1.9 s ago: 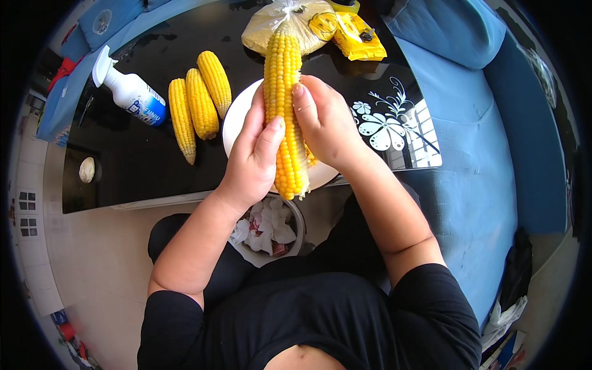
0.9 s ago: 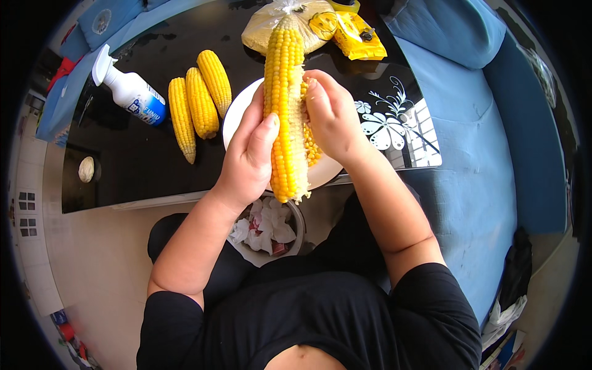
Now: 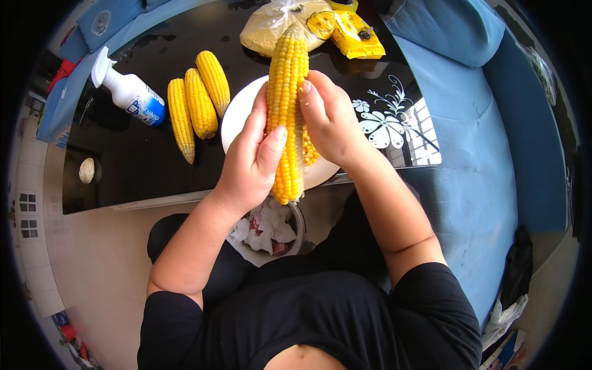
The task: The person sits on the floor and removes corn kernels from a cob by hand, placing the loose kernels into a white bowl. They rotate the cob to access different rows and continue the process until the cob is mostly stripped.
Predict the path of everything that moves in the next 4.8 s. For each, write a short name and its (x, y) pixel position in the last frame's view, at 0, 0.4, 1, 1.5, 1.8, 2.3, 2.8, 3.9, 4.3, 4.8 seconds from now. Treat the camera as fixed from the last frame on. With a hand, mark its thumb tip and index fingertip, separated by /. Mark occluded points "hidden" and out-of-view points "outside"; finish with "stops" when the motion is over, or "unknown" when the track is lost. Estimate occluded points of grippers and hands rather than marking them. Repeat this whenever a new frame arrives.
partly shelled yellow corn cob: (288, 116) (286, 118) (290, 119) (287, 118) (287, 119) (279, 116) (268, 110) (238, 103) stops
left hand: (280, 128)/(272, 86) (278, 126)/(272, 88) (281, 127)/(277, 90) (279, 125)/(273, 87) (279, 126)/(275, 87) (272, 121)/(271, 88) (252, 106)/(261, 84) (225, 93)/(219, 74) stops
right hand: (299, 86)/(299, 94) (300, 86)/(296, 92) (301, 83)/(294, 94) (302, 82)/(293, 91) (303, 91)/(294, 90) (300, 95)/(287, 89) (308, 95)/(297, 88) (278, 143)/(265, 109) (270, 134)/(263, 112) (274, 134)/(264, 111)

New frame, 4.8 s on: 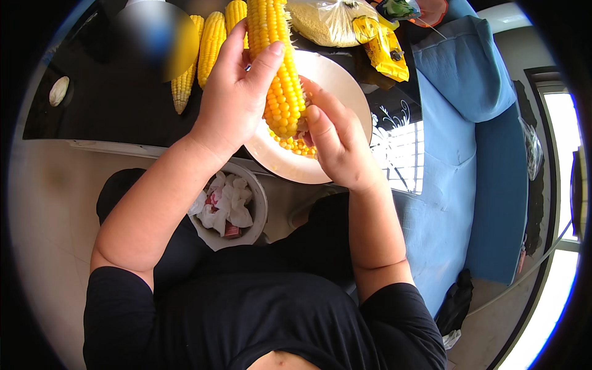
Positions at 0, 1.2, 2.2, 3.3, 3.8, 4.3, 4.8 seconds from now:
partly shelled yellow corn cob: (276, 61) (280, 65) (286, 70) (301, 75) (300, 73) (296, 76) (295, 76)
left hand: (277, 45)/(267, 23) (276, 49)/(275, 30) (290, 54)/(280, 26) (302, 63)/(293, 30) (298, 58)/(292, 27) (297, 63)/(292, 31) (298, 65)/(293, 36)
right hand: (307, 113)/(299, 84) (308, 113)/(305, 78) (307, 100)/(299, 88) (318, 97)/(310, 80) (322, 95)/(315, 77) (308, 111)/(306, 84) (311, 112)/(306, 88)

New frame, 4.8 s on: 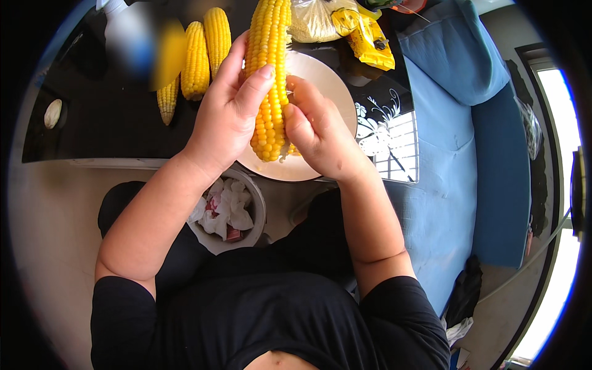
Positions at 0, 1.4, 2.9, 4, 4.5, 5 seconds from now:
partly shelled yellow corn cob: (268, 77) (277, 77) (284, 79) (288, 86) (292, 89) (293, 88)
left hand: (267, 65)/(264, 37) (270, 66)/(268, 38) (274, 72)/(279, 42) (286, 86)/(280, 48) (289, 89)/(282, 49) (287, 88)/(285, 51)
right hand: (288, 110)/(283, 87) (288, 97)/(287, 78) (296, 90)/(298, 79) (296, 89)/(300, 92) (303, 72)/(293, 87) (318, 72)/(300, 79)

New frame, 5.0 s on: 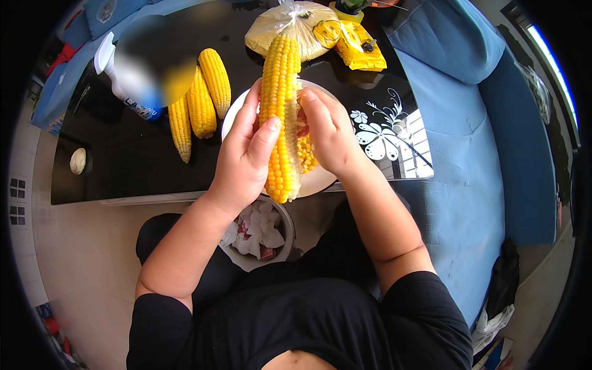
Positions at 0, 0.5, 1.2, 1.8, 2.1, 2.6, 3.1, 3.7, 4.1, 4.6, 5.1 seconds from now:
partly shelled yellow corn cob: (281, 117) (282, 118) (282, 119) (287, 126) (286, 125) (287, 128) (285, 128) (286, 128) (286, 128) (270, 122) (250, 111)
right hand: (300, 96)/(290, 104) (294, 102)/(299, 104) (297, 97)/(294, 93) (298, 99)/(295, 102) (304, 96)/(298, 99) (305, 95)/(298, 100) (304, 92)/(299, 104) (307, 96)/(302, 105) (309, 100)/(297, 99) (304, 100)/(291, 89) (295, 130)/(292, 130)

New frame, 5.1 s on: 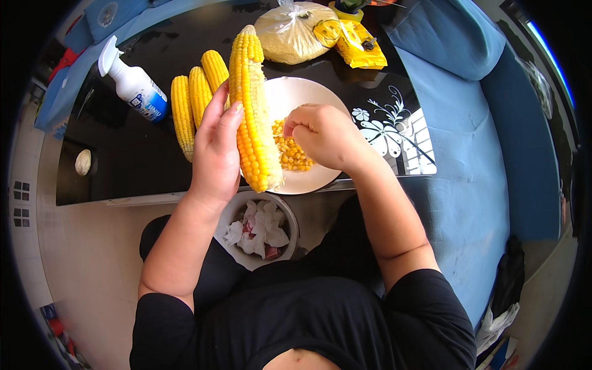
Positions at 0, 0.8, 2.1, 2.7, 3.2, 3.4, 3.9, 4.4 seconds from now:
partly shelled yellow corn cob: (253, 109) (244, 97) (314, 86) (314, 87) (311, 89) stops
left hand: (230, 104)/(240, 81) (267, 106)/(250, 85) (289, 138)/(279, 118) (296, 146)/(291, 122) (290, 146)/(292, 123) (295, 144)/(294, 123) (287, 140)/(293, 121) (287, 136)/(295, 121)
right hand: (297, 127)/(294, 128) (266, 149)/(269, 113) (328, 81)/(307, 83) (319, 86)/(305, 85) (314, 88)/(303, 87) (318, 84)/(304, 89) stops

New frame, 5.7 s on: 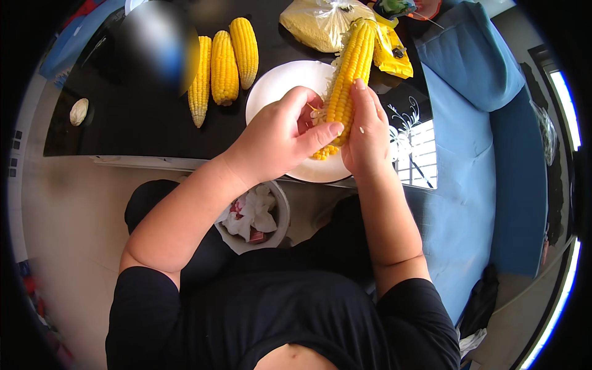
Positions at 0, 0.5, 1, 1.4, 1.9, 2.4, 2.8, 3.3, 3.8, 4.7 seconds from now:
left hand: (328, 125)/(321, 111) (320, 124)/(323, 108) (315, 115)/(324, 105) (327, 119)/(321, 106) (310, 115)/(315, 104) (314, 114)/(320, 102) (325, 120)/(323, 105) (318, 117)/(321, 92) (317, 111)/(320, 85) (312, 109)/(310, 101)
right hand: (359, 82)/(341, 80) (359, 82)/(340, 81) (360, 82)/(342, 78) (360, 82)/(340, 81) (356, 84)/(338, 81) (360, 84)/(341, 81) (357, 85)/(336, 78) (348, 91)/(333, 80) (352, 86)/(335, 77) (351, 86)/(332, 82)

